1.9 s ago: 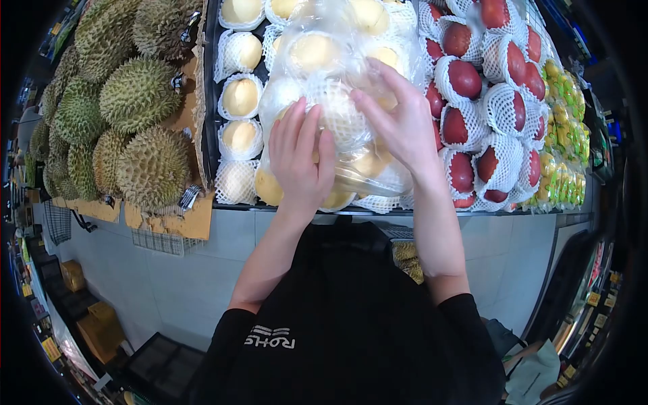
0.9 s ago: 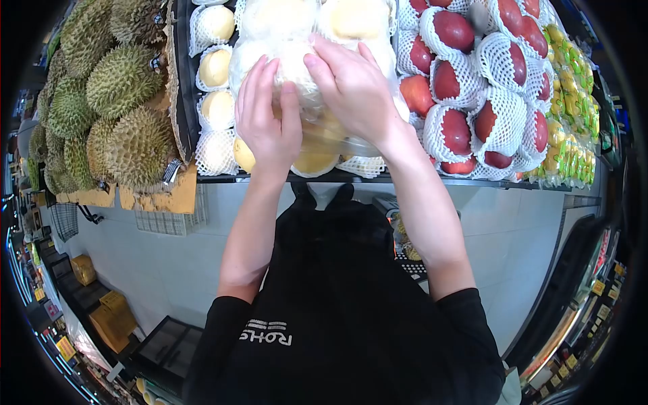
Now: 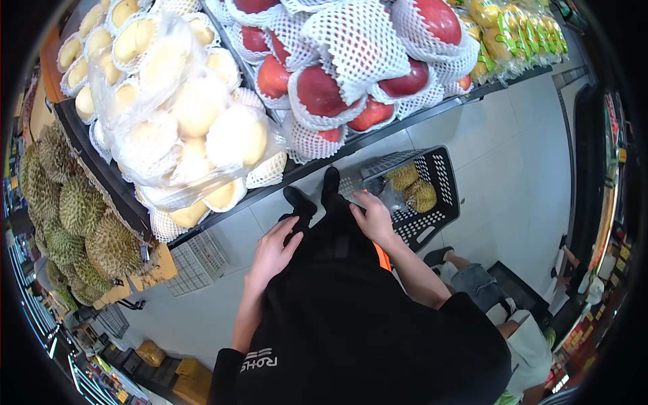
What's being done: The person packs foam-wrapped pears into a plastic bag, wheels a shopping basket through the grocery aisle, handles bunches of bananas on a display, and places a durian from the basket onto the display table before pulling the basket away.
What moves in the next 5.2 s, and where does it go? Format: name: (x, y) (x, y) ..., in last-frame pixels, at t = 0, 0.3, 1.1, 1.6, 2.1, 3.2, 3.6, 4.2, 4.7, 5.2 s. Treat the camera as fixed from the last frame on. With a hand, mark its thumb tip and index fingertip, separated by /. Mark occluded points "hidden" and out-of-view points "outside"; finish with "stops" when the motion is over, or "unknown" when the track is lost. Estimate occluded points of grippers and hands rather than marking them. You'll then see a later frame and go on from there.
black wheeled shopping basket with orange handle: (413, 197) (409, 200) (409, 199) (426, 187) (435, 179) (461, 164) (463, 163) (476, 153) (486, 143) (492, 138)
left hand: (300, 236)/(296, 220) (299, 233)/(295, 213) (392, 251)/(395, 239) (434, 230)/(421, 229) (451, 219)/(439, 218) (486, 193)/(478, 188) (490, 188)/(482, 184) (510, 172)/(504, 168) (524, 160)/(517, 155) (531, 153)/(524, 149)
right hand: (352, 206)/(355, 195) (358, 230)/(369, 215) (386, 262)/(393, 261) (416, 251)/(421, 253) (435, 240)/(440, 242) (495, 201)/(483, 208) (499, 199)/(489, 205) (516, 184)/(508, 190) (528, 171)/(521, 176) (535, 164)/(528, 170)

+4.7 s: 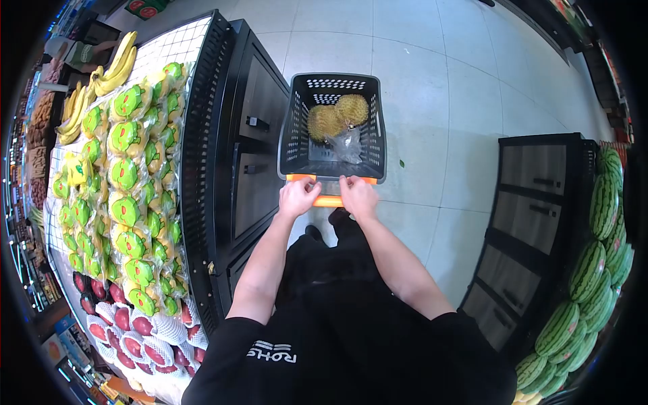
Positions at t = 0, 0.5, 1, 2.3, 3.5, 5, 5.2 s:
black wheeled shopping basket with orange handle: (333, 128) (336, 104) (328, 78) (316, 29) outside outside outside
left hand: (319, 185)/(312, 185) (320, 159)/(313, 162) (321, 127)/(315, 131) (321, 62)/(317, 68) (322, 15)/(320, 23) outside outside
right hand: (343, 177)/(348, 186) (344, 153)/(351, 160) (346, 119)/(353, 127) (344, 56)/(350, 64) (333, 5)/(339, 10) outside outside

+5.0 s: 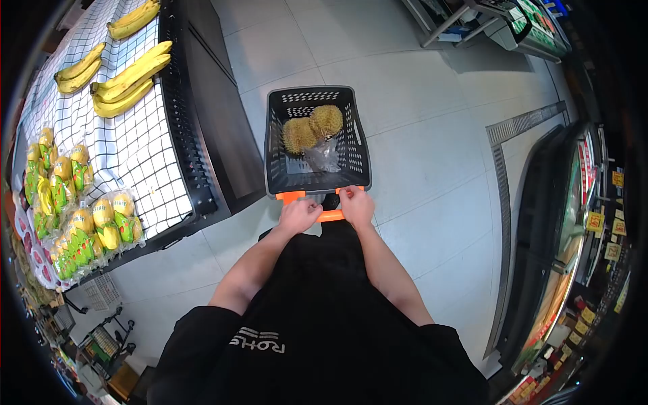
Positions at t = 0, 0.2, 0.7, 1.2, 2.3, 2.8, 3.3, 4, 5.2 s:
black wheeled shopping basket with orange handle: (317, 140) (322, 129) (316, 107) (295, 82) (265, 46) (260, 23) (257, 11) (247, 1) outside
left hand: (320, 208)/(314, 209) (323, 196)/(316, 194) (323, 167)/(314, 171) (312, 126)/(305, 132) (291, 75)/(288, 83) (277, 48)/(273, 55) (264, 31)/(258, 41) (253, 14)/(247, 22) outside/(239, 7)
right hand: (343, 190)/(346, 191) (346, 175)/(348, 179) (343, 148)/(346, 153) (330, 111)/(334, 115) (308, 60)/(313, 65) (288, 36)/(297, 44) (272, 23)/(283, 31) (262, 7)/(271, 14) outside/(260, 1)

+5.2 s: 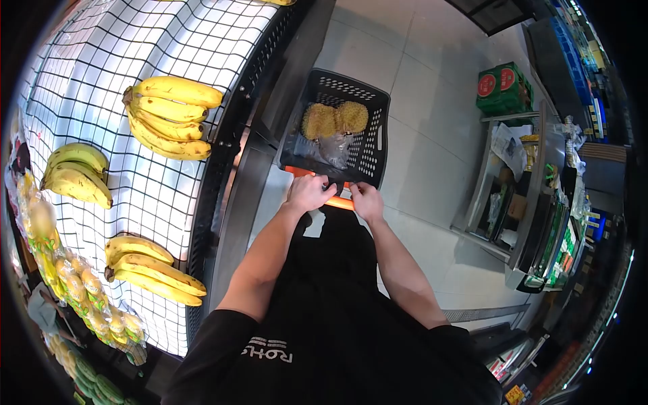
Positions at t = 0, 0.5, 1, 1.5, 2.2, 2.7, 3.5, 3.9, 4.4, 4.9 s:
black wheeled shopping basket with orange handle: (336, 130) (345, 112) (354, 100) (357, 85) (287, 54) stops
large bunch of yellow bananas: (170, 116) (170, 116) (170, 116) (170, 116) (171, 114) (177, 116) (170, 123) (162, 121) (165, 121) (155, 121)
left hand: (334, 187)/(325, 185) (342, 163)/(329, 164) (332, 144)/(325, 138) (332, 129)/(323, 121) (158, 136)/(144, 149) (163, 133)/(144, 141) (152, 137)/(138, 141) (140, 137)/(135, 137) (133, 150)/(142, 134) (123, 157)/(131, 140)
right hand: (352, 184)/(353, 188) (357, 163)/(358, 172) (343, 163)/(346, 155) (347, 142)/(349, 135) (299, 98)/(301, 86) (177, 98)/(177, 87) (162, 99)/(161, 93) (148, 95)/(151, 94) (148, 82)/(149, 95) (140, 79)/(141, 86)

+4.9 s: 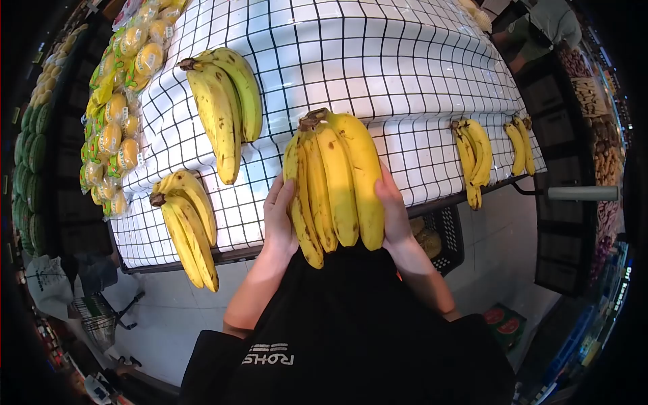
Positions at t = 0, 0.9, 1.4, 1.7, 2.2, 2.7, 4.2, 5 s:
large bunch of yellow bananas: (333, 185) (330, 159) (329, 96) (327, 83) (325, 83) (327, 83) stops
bunch of green-yellow bananas: (223, 107) (223, 107) (223, 107) (223, 107) (223, 107) (223, 107) (218, 109) (224, 144)
left hand: (285, 178)/(301, 165) (307, 158)/(295, 134) (312, 88)/(296, 66) (311, 73)/(292, 55) (310, 75)/(288, 55) (310, 89)/(286, 68) (198, 109)/(192, 98) (182, 149)/(182, 123)
right hand: (376, 179)/(361, 154) (368, 154)/(355, 133) (357, 88)/(353, 77) (353, 71)/(355, 68) (349, 73)/(355, 64) (359, 77)/(360, 65) (220, 110)/(251, 71) (220, 132)/(251, 87)

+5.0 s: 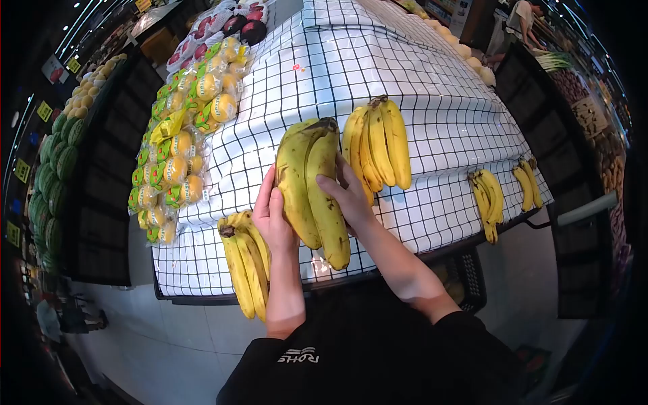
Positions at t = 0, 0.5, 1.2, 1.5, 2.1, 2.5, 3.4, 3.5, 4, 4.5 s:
bunch of green-yellow bananas: (313, 187) (335, 227) (362, 251) (373, 255) (377, 251) (372, 261) (434, 218) stops
left hand: (277, 187)/(273, 167) (306, 227)/(309, 196) (335, 251)/(342, 224) (351, 259)/(336, 221) (362, 257)/(339, 218) (364, 264)/(348, 237) (428, 217)/(415, 205) (432, 212)/(419, 204) (427, 213)/(413, 197) (418, 222)/(408, 202)
right hand: (317, 177)/(330, 148) (356, 212)/(342, 194) (383, 231)/(371, 212) (389, 233)/(372, 214) (397, 232)/(386, 203) (387, 256)/(387, 224) (441, 214)/(445, 192) (440, 210)/(446, 189) (435, 211)/(448, 189) (449, 208)/(449, 196)

